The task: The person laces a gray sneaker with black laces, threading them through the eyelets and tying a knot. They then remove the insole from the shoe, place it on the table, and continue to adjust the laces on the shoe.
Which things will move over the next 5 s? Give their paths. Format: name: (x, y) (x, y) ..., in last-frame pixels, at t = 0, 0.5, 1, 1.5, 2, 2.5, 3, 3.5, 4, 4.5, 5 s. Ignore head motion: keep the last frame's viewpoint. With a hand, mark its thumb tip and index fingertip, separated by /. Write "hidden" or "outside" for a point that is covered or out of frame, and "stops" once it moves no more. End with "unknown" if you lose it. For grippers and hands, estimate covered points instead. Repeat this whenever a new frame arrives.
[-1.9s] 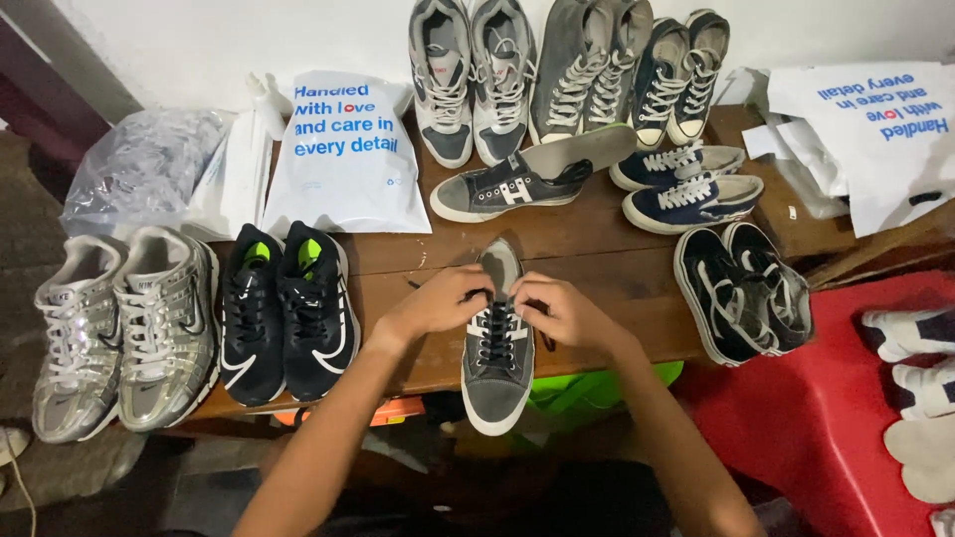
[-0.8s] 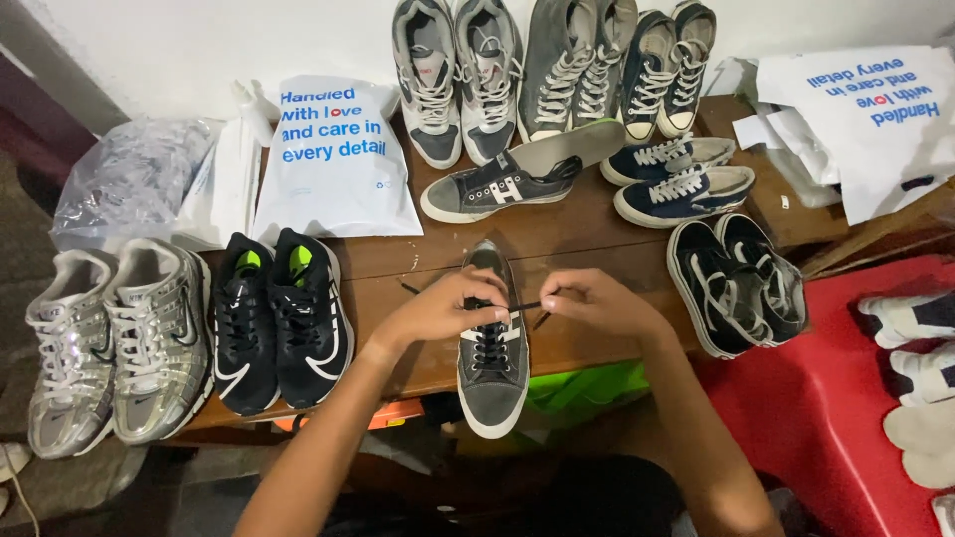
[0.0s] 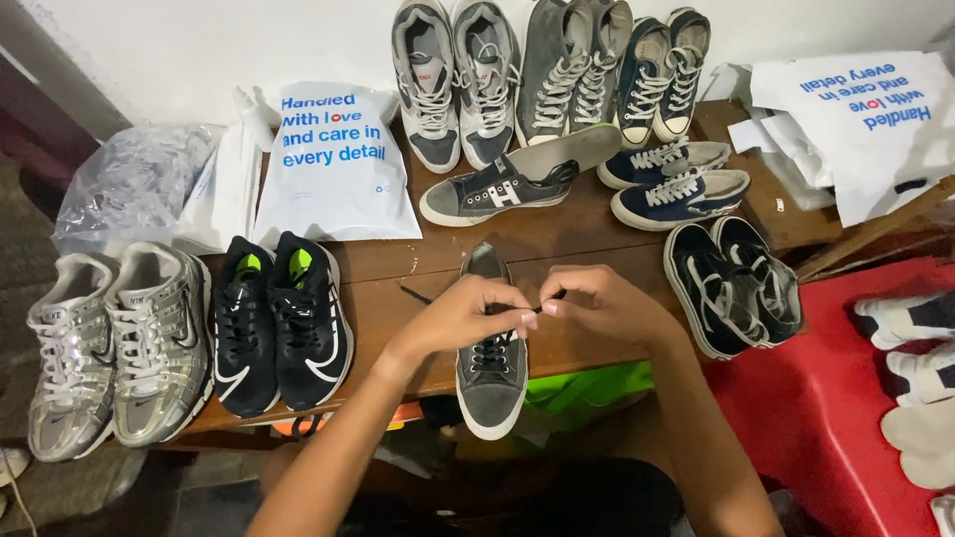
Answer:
black shoelace: (503, 322) (512, 320) (487, 330) (487, 328) (488, 327) (484, 320) (472, 306) (466, 295) (480, 300) (487, 321) (486, 328)
left hand: (536, 320)/(535, 335) (505, 328)/(505, 342) (467, 358)/(477, 369) (487, 303)/(492, 300) (494, 307)/(498, 301) (451, 275)/(455, 274) (393, 263)/(396, 261) (360, 229)/(365, 237) (405, 211)/(419, 200) (470, 297)/(473, 289) (457, 301)/(475, 292)
right hand: (542, 305)/(542, 314) (550, 314)/(552, 324) (519, 314)/(516, 324) (506, 306)/(511, 323) (505, 312)/(504, 320) (518, 310)/(535, 330) (512, 301)/(530, 315) (511, 301)/(492, 296) (490, 304)/(491, 305) (503, 296)/(497, 295) (498, 296)/(494, 293)

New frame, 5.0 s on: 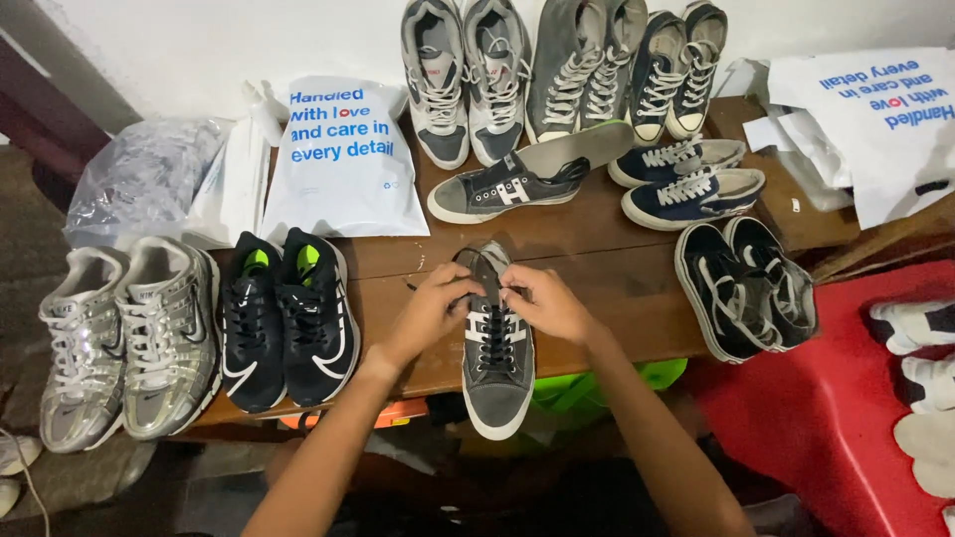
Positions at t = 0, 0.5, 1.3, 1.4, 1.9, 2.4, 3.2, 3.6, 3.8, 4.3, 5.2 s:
gray sneaker with white H logo: (497, 352) (500, 352) (501, 348) (502, 350) (478, 337) (477, 330) (459, 332) (466, 331) (469, 337) stops
black shoelace: (494, 328) (498, 322) (499, 311) (502, 310) (478, 322) (492, 319) (479, 327) (484, 321) (493, 318) (493, 318) (506, 322)
left hand: (465, 300)/(483, 291) (479, 234)/(500, 227) (496, 307)/(460, 299) (501, 306)/(470, 287) (497, 297)/(499, 290) (479, 340)/(498, 327) (476, 348)/(498, 331) (475, 346)/(496, 322) (475, 311)/(506, 306) (491, 320)/(490, 319) (469, 330)/(485, 330)
right hand: (507, 295)/(502, 293) (516, 263)/(502, 251) (541, 234)/(537, 221) (562, 241)/(560, 230) (540, 296)/(535, 296) (527, 303)/(529, 302) (500, 325)/(482, 321) (504, 328)/(490, 311) (507, 332)/(508, 320) (499, 339)/(504, 322) (503, 350)/(504, 312)

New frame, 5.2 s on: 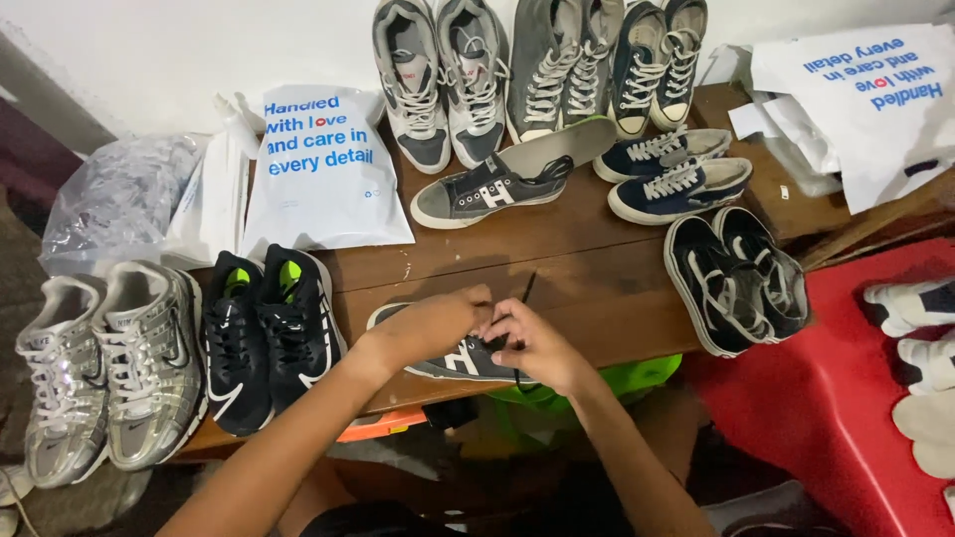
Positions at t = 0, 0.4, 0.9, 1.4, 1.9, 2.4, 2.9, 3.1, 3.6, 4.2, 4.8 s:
left hand: (455, 339)/(471, 338) (454, 329)/(471, 318) (461, 321)/(476, 310) (470, 323)/(474, 315) (465, 323)/(466, 322) (468, 320)/(464, 324) (468, 320)/(464, 322) (469, 319)/(464, 322) (469, 320)/(466, 323) (472, 319)/(471, 323) (474, 323)/(472, 328)
right hand: (491, 357)/(490, 318) (552, 352)/(545, 346) (506, 327)/(492, 312) (511, 336)/(509, 340) (498, 308)/(500, 308) (509, 322)/(522, 341) (508, 298)/(498, 297) (525, 307)/(515, 299) (500, 323)/(500, 325) (511, 326)/(499, 300) (488, 349)/(484, 331)

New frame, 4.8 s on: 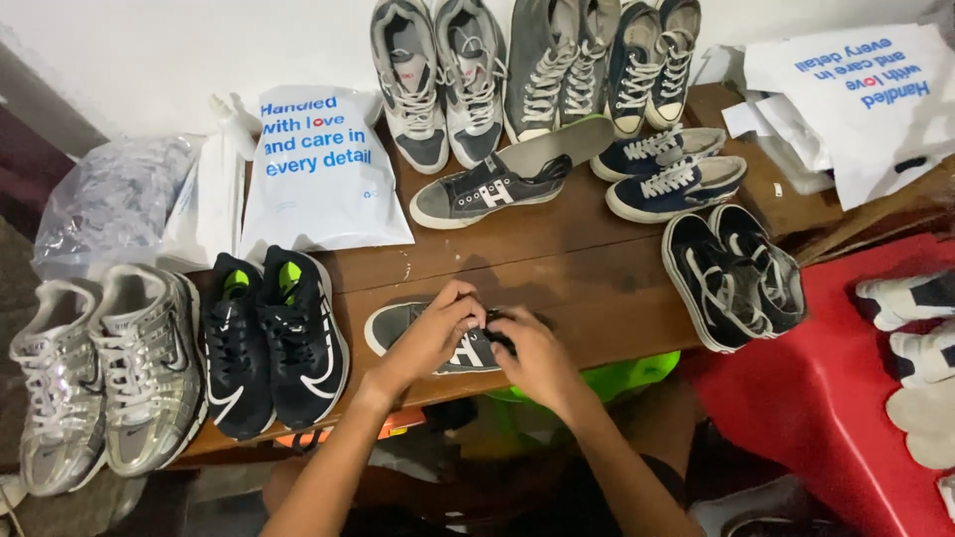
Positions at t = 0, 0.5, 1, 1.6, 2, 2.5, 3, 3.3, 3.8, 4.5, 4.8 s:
gray sneaker with white H logo: (463, 346) (465, 346) (464, 345) (458, 341) (482, 340) (518, 323) (536, 324) (537, 327) (569, 307) (563, 285) (556, 264)
gray sneaker with white H logo: (486, 194) (486, 194) (486, 194) (486, 194) (486, 194) (486, 194) (510, 192) (503, 193) (485, 265) (470, 290) (462, 307)
gray and green insole: (561, 145) (561, 145) (561, 145) (561, 145) (561, 145) (561, 145) (561, 145) (564, 137) (521, 175) (485, 205) (479, 218)
black shoelace: (489, 324) (484, 332) (484, 335) (492, 119) stops
bundled black shoelace: (554, 169) (554, 169) (554, 169) (554, 169) (554, 169) (554, 169) (554, 169) (556, 160) (523, 205) (492, 233) (486, 249)
left hand: (480, 321)/(477, 326) (483, 321)/(480, 324) (482, 321)/(481, 325) (432, 309)/(435, 300) (433, 338)/(446, 316) (469, 338)/(472, 317) (479, 239)/(448, 171) (482, 242)/(437, 185) (492, 326)/(436, 293) (498, 344)/(428, 288) (478, 364)/(414, 302)
right hand: (493, 346)/(488, 329) (490, 360)/(491, 331) (480, 367)/(496, 351) (472, 319)/(480, 319) (504, 316)/(507, 315) (512, 281)/(520, 268) (538, 284)/(541, 263) (545, 291)/(545, 266) (568, 272)/(562, 249) (551, 386)/(570, 314) (533, 347)/(544, 300)

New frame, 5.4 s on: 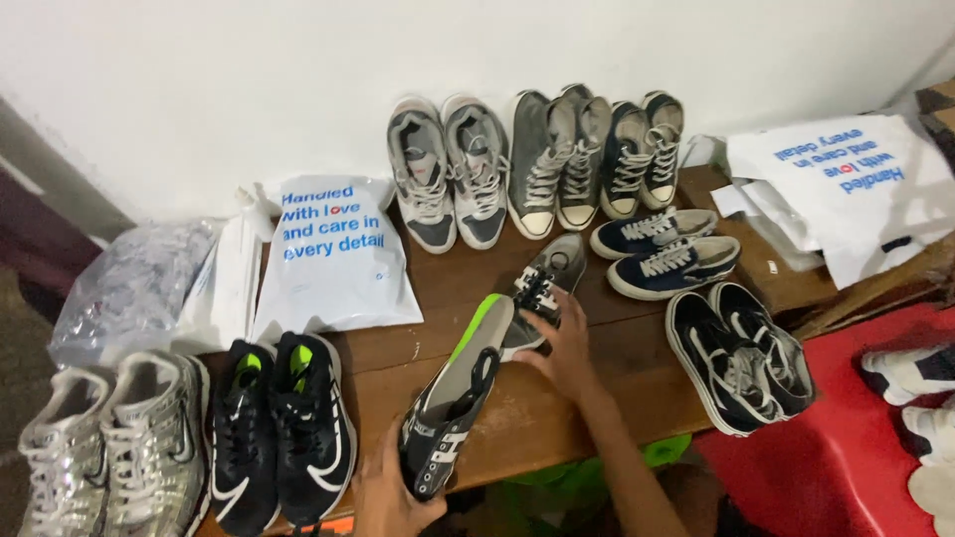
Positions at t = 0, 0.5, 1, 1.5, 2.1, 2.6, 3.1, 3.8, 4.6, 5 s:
gray sneaker with white H logo: (543, 292) (503, 278) stops
gray sneaker with white H logo: (445, 433) (459, 431) (496, 404) (485, 405) (482, 407) (485, 402) (481, 400) stops
gray and green insole: (475, 346) (503, 351) (554, 340) (555, 336) stops
bundled black shoelace: (480, 376) (507, 380) (547, 373) (549, 369) (551, 368) (552, 364) (549, 364) (549, 362) (555, 363) (558, 368)
left hand: (438, 493)/(396, 414) (446, 499)/(418, 408) (470, 462)/(459, 372) (471, 449)/(434, 395) (469, 452)/(431, 394) stops
right hand: (513, 353)/(520, 313) (504, 316)/(496, 290) (577, 352)/(568, 355) (572, 362)/(571, 373) (575, 367)/(568, 372) (575, 363)/(576, 370) (572, 361)/(571, 372) (574, 365)/(565, 367) (551, 348)/(561, 362) (587, 346)/(577, 360)

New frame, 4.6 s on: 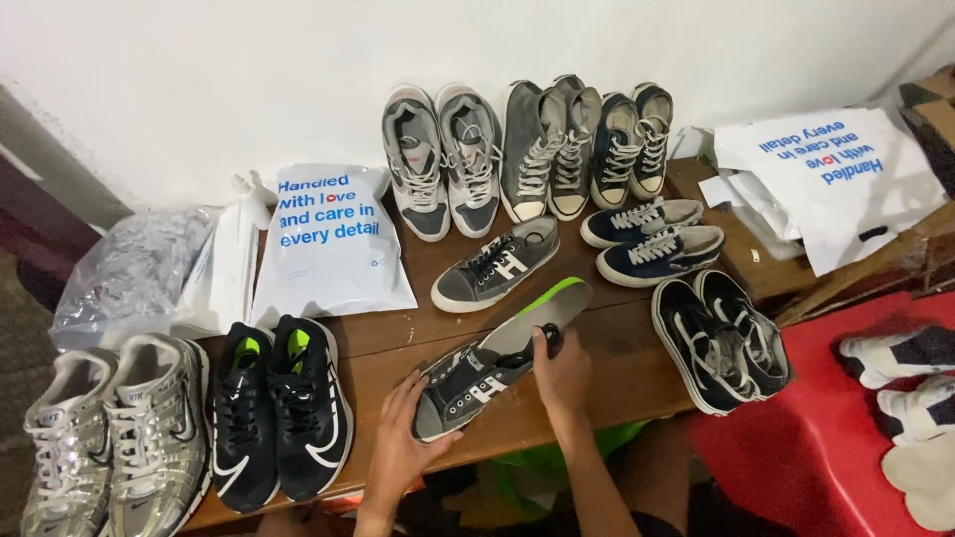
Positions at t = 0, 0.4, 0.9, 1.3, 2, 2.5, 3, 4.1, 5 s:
gray and green insole: (540, 315) (540, 315) (540, 315) (538, 321) (543, 330) (563, 330) (544, 334) (507, 356) (505, 355)
bundled black shoelace: (540, 343) (539, 349) (602, 348) (601, 350) stops
left hand: (461, 433)/(427, 378) (460, 433)/(426, 377) (460, 434)/(428, 377) (461, 432)/(427, 377) (458, 431)/(426, 375) (487, 376)/(485, 373) (440, 418)/(448, 403) (423, 419)/(452, 397) (419, 419)/(449, 401)
right hand: (538, 331)/(547, 344) (573, 329)/(563, 342) (614, 321)/(641, 287) (572, 315)/(523, 302) (582, 349)/(553, 302) (555, 364)/(517, 334) (558, 356)/(512, 331) (498, 387)/(480, 368) (548, 365)/(534, 358)

